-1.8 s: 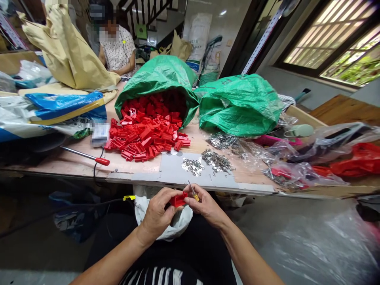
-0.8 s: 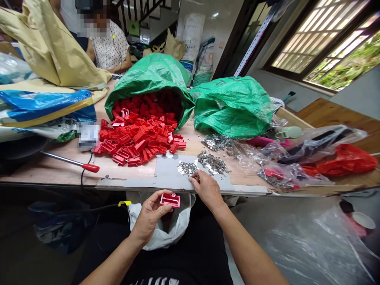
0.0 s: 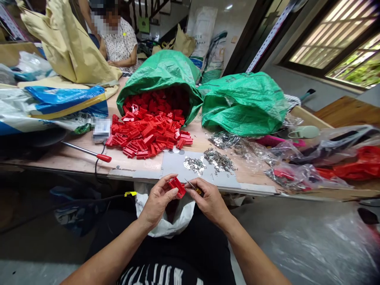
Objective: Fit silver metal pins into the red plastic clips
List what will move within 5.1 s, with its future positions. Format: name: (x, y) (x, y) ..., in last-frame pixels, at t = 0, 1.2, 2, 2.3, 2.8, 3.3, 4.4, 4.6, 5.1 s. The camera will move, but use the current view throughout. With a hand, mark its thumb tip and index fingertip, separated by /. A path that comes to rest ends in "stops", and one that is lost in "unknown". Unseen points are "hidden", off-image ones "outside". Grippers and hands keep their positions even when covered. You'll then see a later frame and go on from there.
red plastic clip: (177, 188) (171, 173) (172, 175) (173, 176) (171, 174) (171, 174) (172, 187) stops
small yellow-handled screwdriver: (196, 189) (189, 180) (180, 181) (180, 181) (182, 182) (181, 180) (185, 186) (184, 188) hidden
left hand: (178, 188)/(176, 175) (176, 179)/(177, 167) (172, 179)/(178, 170) (174, 180)/(179, 172) (171, 179)/(177, 170) (173, 179)/(178, 168) (169, 179)/(170, 179) (169, 180)/(173, 180) (168, 181)/(172, 182)
right hand: (188, 189)/(185, 188) (185, 181)/(180, 178) (182, 179)/(179, 180) (181, 180)/(178, 180) (184, 186)/(179, 181) (181, 180)/(178, 180) (185, 190)/(178, 177) (182, 191)/(175, 181) (183, 185)/(175, 182)

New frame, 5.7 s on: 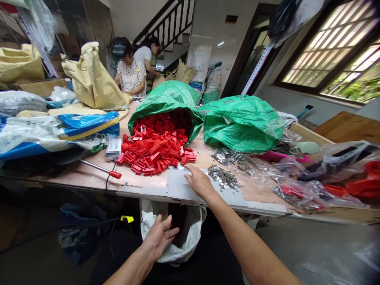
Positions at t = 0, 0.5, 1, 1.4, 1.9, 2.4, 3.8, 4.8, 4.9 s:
red plastic clip: (184, 161) (185, 160) (177, 215) (177, 220) (182, 216) (185, 219) (186, 228) stops
small yellow-handled screwdriver: hidden hidden (186, 217) (230, 191) (227, 190) (226, 193) (197, 219) (202, 213) (202, 214)
left hand: (171, 214)/(165, 213) (172, 215)/(165, 211) (173, 206)/(179, 202) (177, 212)/(176, 204) (183, 216)/(181, 201) (185, 217)/(184, 203) (185, 213)/(192, 224) (186, 214)/(194, 212) (186, 214)/(193, 210)
right hand: (186, 175)/(184, 165) (184, 165)/(183, 161) (184, 225)/(179, 215) (224, 191)/(221, 189) (222, 189)/(220, 187) (217, 191)/(218, 192) (194, 219)/(189, 221) (197, 215)/(194, 215) (194, 217)/(194, 217)

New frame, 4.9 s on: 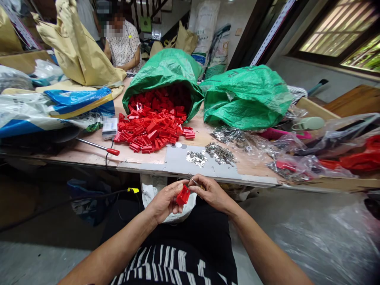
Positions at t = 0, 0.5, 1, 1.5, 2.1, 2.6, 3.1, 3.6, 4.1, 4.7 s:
red plastic clip: (182, 196) (182, 198) (182, 191) (186, 195) (177, 184) (179, 185) (177, 177) (176, 179) (179, 179) (175, 167)
small yellow-handled screwdriver: (198, 184) (196, 188) (197, 188) (201, 192) (217, 166) (212, 167) (206, 168) (196, 181) (197, 182) (190, 175)
left hand: (183, 184)/(190, 182) (184, 184)/(189, 183) (187, 195)/(188, 185) (188, 201)/(189, 191) (179, 187)/(177, 176) (180, 187)/(179, 177) (179, 178)/(176, 170) (178, 180)/(176, 167) (180, 181)/(179, 168) (178, 172)/(179, 161)
right hand: (190, 186)/(190, 187) (187, 191)/(192, 190) (187, 189)/(190, 186) (193, 196)/(191, 189) (209, 167)/(208, 167) (204, 161)/(203, 162) (199, 169)/(197, 168) (186, 181)/(184, 183) (186, 187)/(187, 181) (189, 177)/(184, 171)

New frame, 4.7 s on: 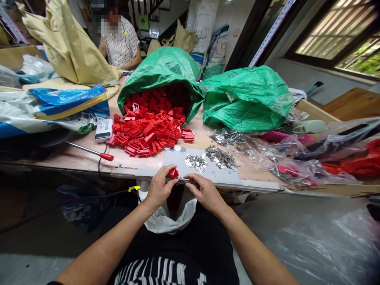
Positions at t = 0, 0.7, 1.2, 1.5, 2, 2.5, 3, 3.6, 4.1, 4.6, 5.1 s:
red plastic clip: (173, 173) (175, 173) (176, 174) (175, 175) (172, 177) (175, 185) (179, 188) hidden hidden hidden hidden
red plastic clip: (189, 139) (189, 139) (189, 139) (189, 139) (189, 139) (189, 139) (189, 139) (189, 139) (188, 137) (180, 152) (173, 192)
small yellow-handled screwdriver: (190, 181) (187, 181) (182, 179) (183, 181) (189, 184) (188, 186) hidden hidden hidden (187, 154) (191, 186)
left hand: (176, 178)/(177, 166) (178, 179)/(181, 167) (179, 180)/(181, 169) (179, 181)/(180, 171) (178, 182)/(176, 173) (172, 177)/(177, 179) (174, 179)/(178, 181) (179, 204)/(174, 190) (176, 203)/(174, 195) (176, 191)/(177, 189) (176, 192)/(176, 185)
right hand: (188, 184)/(183, 178) (187, 181)/(182, 180) (185, 179)/(181, 181) (184, 182)/(181, 180) (190, 188)/(186, 182) (184, 191)/(178, 177) (187, 186)/(180, 183) (184, 162)/(182, 155) (191, 142)/(190, 132) (181, 158)/(179, 149) (187, 187)/(183, 182)

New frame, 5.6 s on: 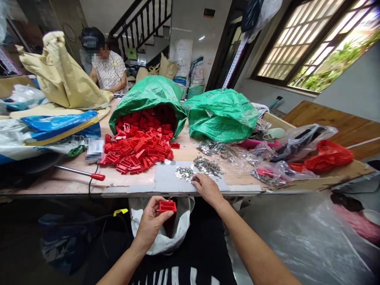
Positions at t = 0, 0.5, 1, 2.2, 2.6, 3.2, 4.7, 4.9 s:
small yellow-handled screwdriver: (198, 182) (202, 180) (186, 199) (201, 178) (199, 179) (197, 182) (189, 199) (185, 201)
left hand: (173, 210)/(167, 202) (169, 204)/(165, 190) (167, 201)/(166, 188) (168, 203)/(168, 192) (168, 203)/(169, 193) (173, 203)/(166, 194) (175, 209)/(172, 195) (177, 212)/(176, 198)
right hand: (194, 182)/(193, 182) (195, 180)/(195, 182) (176, 201)/(177, 204) (197, 178)/(194, 175) (206, 174)/(205, 174) (189, 184)/(191, 185) (178, 200)/(181, 200) (175, 203)/(181, 201)

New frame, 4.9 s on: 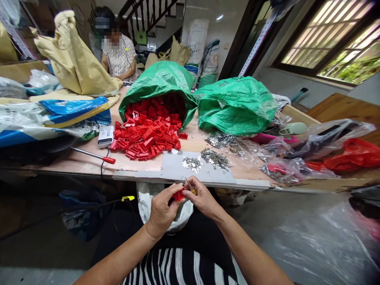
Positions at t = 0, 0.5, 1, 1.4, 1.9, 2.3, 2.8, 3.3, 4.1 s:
red plastic clip: (179, 195) (181, 198) (169, 184) (169, 184) (172, 185) (175, 185) (169, 173) stops
small yellow-handled screwdriver: (192, 189) (194, 193) (190, 177) (190, 175) (187, 189) (190, 189) (185, 175) (182, 178) (181, 179)
left hand: (183, 198)/(183, 186) (185, 204)/(184, 192) (173, 187)/(168, 176) (173, 186)/(168, 173) (172, 184)/(172, 173) (175, 185)/(175, 175) (173, 177)/(171, 168) (174, 178)/(175, 168) (173, 180)/(173, 172)
right hand: (182, 190)/(187, 189) (188, 198)/(189, 193) (185, 178)/(186, 178) (184, 176)/(185, 177) (179, 190)/(178, 193) (180, 195)/(182, 191) (183, 178)/(178, 173) (182, 179)/(177, 178) (182, 180)/(178, 178)

